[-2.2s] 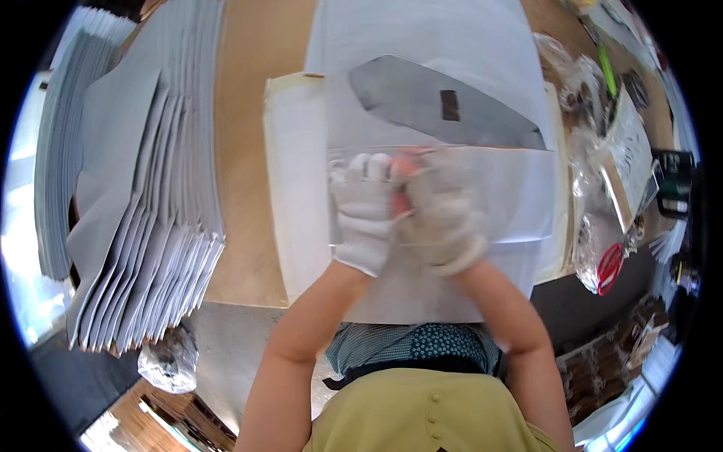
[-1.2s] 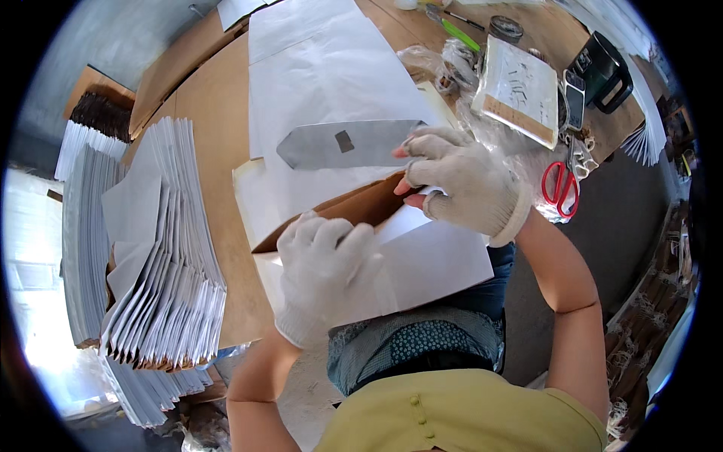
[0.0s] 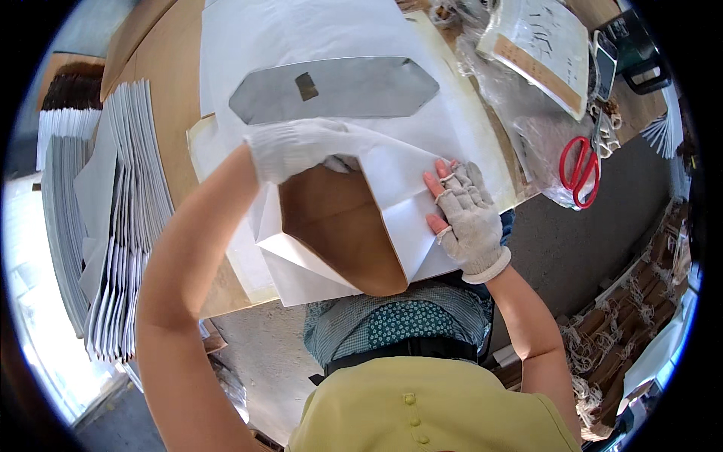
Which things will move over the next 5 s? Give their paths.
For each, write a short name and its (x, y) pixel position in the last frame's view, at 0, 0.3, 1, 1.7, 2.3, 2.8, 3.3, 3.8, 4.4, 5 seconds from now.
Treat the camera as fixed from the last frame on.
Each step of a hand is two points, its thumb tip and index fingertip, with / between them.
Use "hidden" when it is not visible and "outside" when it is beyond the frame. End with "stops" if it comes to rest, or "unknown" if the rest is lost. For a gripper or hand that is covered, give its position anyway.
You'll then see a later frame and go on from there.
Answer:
flat metal template plate: (330, 87) (330, 87) (330, 87) (330, 87) (337, 65) (425, 185) (364, 207) (358, 209) (353, 181) (451, 173)
white paper sack with brown lining: (333, 124) (342, 136) (336, 152) (337, 136) (325, 105) (324, 124) (329, 144) (343, 151) (339, 133) (342, 132)
left hand: (367, 143)/(373, 146) (375, 142)/(368, 141) (265, 216)/(269, 177) (356, 168)/(317, 127) (332, 222)/(298, 184) (306, 251)/(283, 221) (292, 263)/(288, 248) (330, 256)/(327, 251) (314, 193)/(292, 163) (333, 225)/(341, 213)
right hand: (431, 215)/(429, 174) (412, 265)/(394, 235) (371, 165)/(357, 115) (404, 298)/(374, 290) (420, 77)/(432, 46) (520, 155)/(517, 136) (463, 164)/(464, 144) (450, 184)/(439, 159) (437, 194)/(413, 143) (434, 202)/(415, 167)

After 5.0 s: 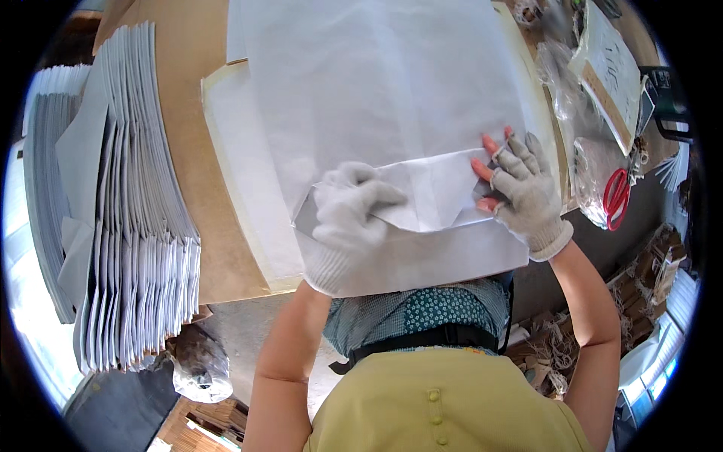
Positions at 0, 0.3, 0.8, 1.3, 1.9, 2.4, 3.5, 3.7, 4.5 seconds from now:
flat metal template plate: (477, 198) (477, 198) (477, 198) (408, 163) (395, 21) (395, 33) stops
white paper sack with brown lining: (390, 102) (391, 95) (381, 53) (387, 51) (36, 192) (84, 189) stops
white paper sack with brown lining: (429, 260) (429, 260) (429, 260) (429, 260) (429, 260) (367, 136) (376, 86) (361, 86) (379, 78)
left hand: (383, 208)/(395, 197) (385, 212)/(384, 184) (375, 188)/(376, 160) (325, 203)/(325, 186) (32, 286)/(36, 286) (111, 370)/(101, 365) (297, 180)/(296, 183) (329, 162)/(320, 140) (365, 168)/(344, 132)
right hand: (487, 197)/(477, 160) (425, 190)/(408, 166) (431, 175)/(419, 149) (500, 174)/(517, 133) (532, 65)/(533, 43) (527, 251)/(517, 220) (525, 106)/(525, 98) (518, 102)/(521, 94) (353, 167)/(344, 135)

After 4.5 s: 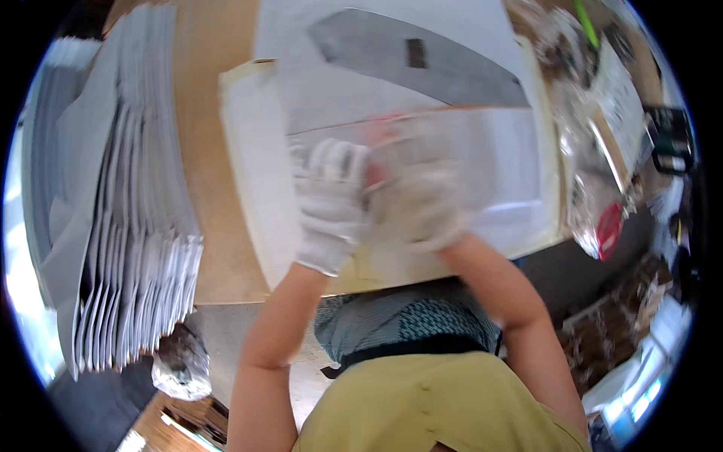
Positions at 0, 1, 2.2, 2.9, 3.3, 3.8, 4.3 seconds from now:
white paper sack with brown lining: (401, 102) (438, 139) (445, 155) (426, 147) (416, 145) (400, 153) (401, 153)
left hand: (376, 187)/(361, 150) (413, 257)/(420, 238) (456, 174)/(461, 169) (454, 141)/(423, 151) (384, 139)/(391, 92) (307, 196)/(316, 152) (349, 198)/(332, 155)
right hand: (367, 186)/(362, 153) (516, 198)/(514, 185) (487, 237)/(501, 197) (448, 280)/(434, 260) (459, 220)/(476, 170) (412, 215)/(395, 186) (349, 209)/(357, 190)

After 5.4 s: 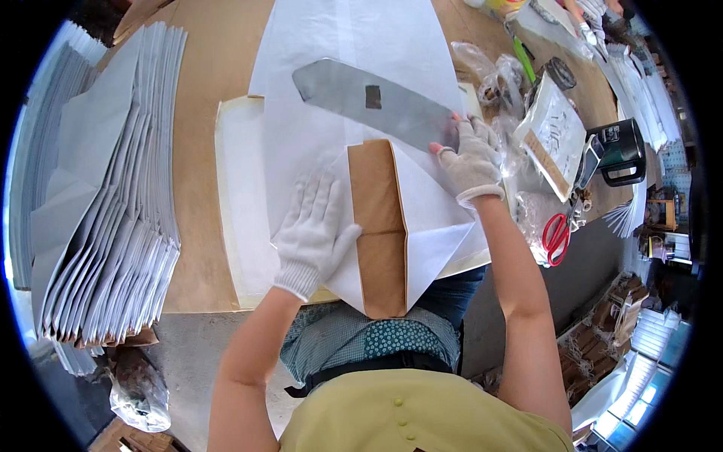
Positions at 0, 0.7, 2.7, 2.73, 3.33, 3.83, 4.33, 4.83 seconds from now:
flat metal template plate: (377, 101) (388, 202) (424, 213) (430, 218) (454, 215) (454, 215) (373, 204) outside
white paper sack with brown lining: (367, 158) (362, 176) (364, 171) (365, 171) (357, 171) (353, 136) (360, 112) (37, 142)
left hand: (353, 226)/(336, 180) (302, 267)/(287, 229) (335, 219)/(342, 207) (335, 220)/(343, 208) (345, 244)/(346, 215) (318, 227)/(316, 202) (285, 233)/(291, 218) unknown
right hand: (443, 142)/(461, 118) (482, 212)/(482, 190) (439, 233)/(428, 177) (439, 234)/(428, 182) (380, 232)/(367, 209) (396, 221)/(384, 199) (453, 219)/(458, 188) (487, 21)/(474, 15)

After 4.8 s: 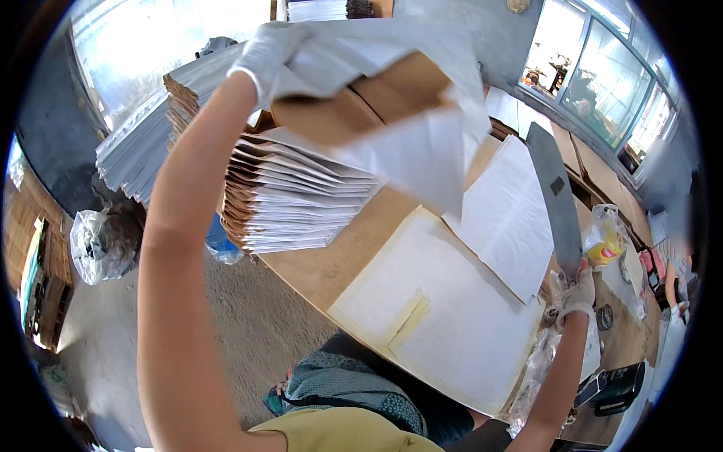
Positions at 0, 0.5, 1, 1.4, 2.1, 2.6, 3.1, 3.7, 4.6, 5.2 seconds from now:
flat metal template plate: (556, 192) (521, 212) stops
white paper sack with brown lining: (378, 96) (358, 125) stops
stack of flat white paper sacks: (506, 215) (506, 215) (511, 208) (511, 207) (524, 217) (524, 217) (524, 217) (524, 214) (509, 218) (514, 208)
left hand: (315, 33)/(307, 39) (200, 193)/(204, 191) (346, 306)/(349, 300) (341, 311)/(346, 305) (345, 293)/(347, 291) (357, 300)/(358, 291) (368, 284)/(367, 282) (443, 214)/(443, 211) (439, 224)/(444, 217) (434, 218)/(440, 211)
right hand: (581, 266)/(577, 259) (517, 309)/(533, 294) (478, 259)/(499, 245) (487, 258)/(494, 248) (396, 394)/(398, 385) (421, 390)/(426, 388) (412, 409)/(415, 396) (533, 301)/(535, 301) (530, 307)/(546, 305) (483, 259)/(490, 244)

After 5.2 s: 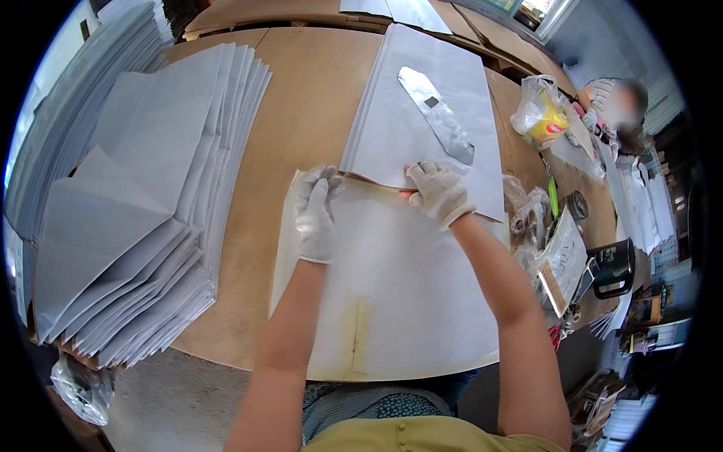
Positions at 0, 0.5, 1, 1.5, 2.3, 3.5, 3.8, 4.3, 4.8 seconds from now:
flat metal template plate: (436, 112) (436, 112) (432, 182) (422, 198) stops
stack of flat white paper sacks: (427, 119) (435, 120) (436, 201) (420, 254) (427, 269) (429, 296) (402, 369) stops
white paper sack with brown lining: hidden hidden hidden hidden hidden hidden (407, 284) (406, 252) (400, 250)
left hand: (322, 182)/(326, 168) (334, 133)/(334, 143) (321, 269)/(315, 282) (327, 305)/(303, 279) (303, 325)/(289, 300) (289, 336)/(307, 330) (288, 337)/(305, 332) (317, 300)/(310, 314) (359, 301)/(364, 283)
right hand: (409, 194)/(410, 172) (491, 194)/(499, 197) (481, 290)/(487, 282) (472, 286)/(479, 283) (485, 301)/(489, 285) (484, 367)/(481, 357) (481, 356)/(481, 350) (502, 297)/(499, 288) (485, 285)/(484, 278)

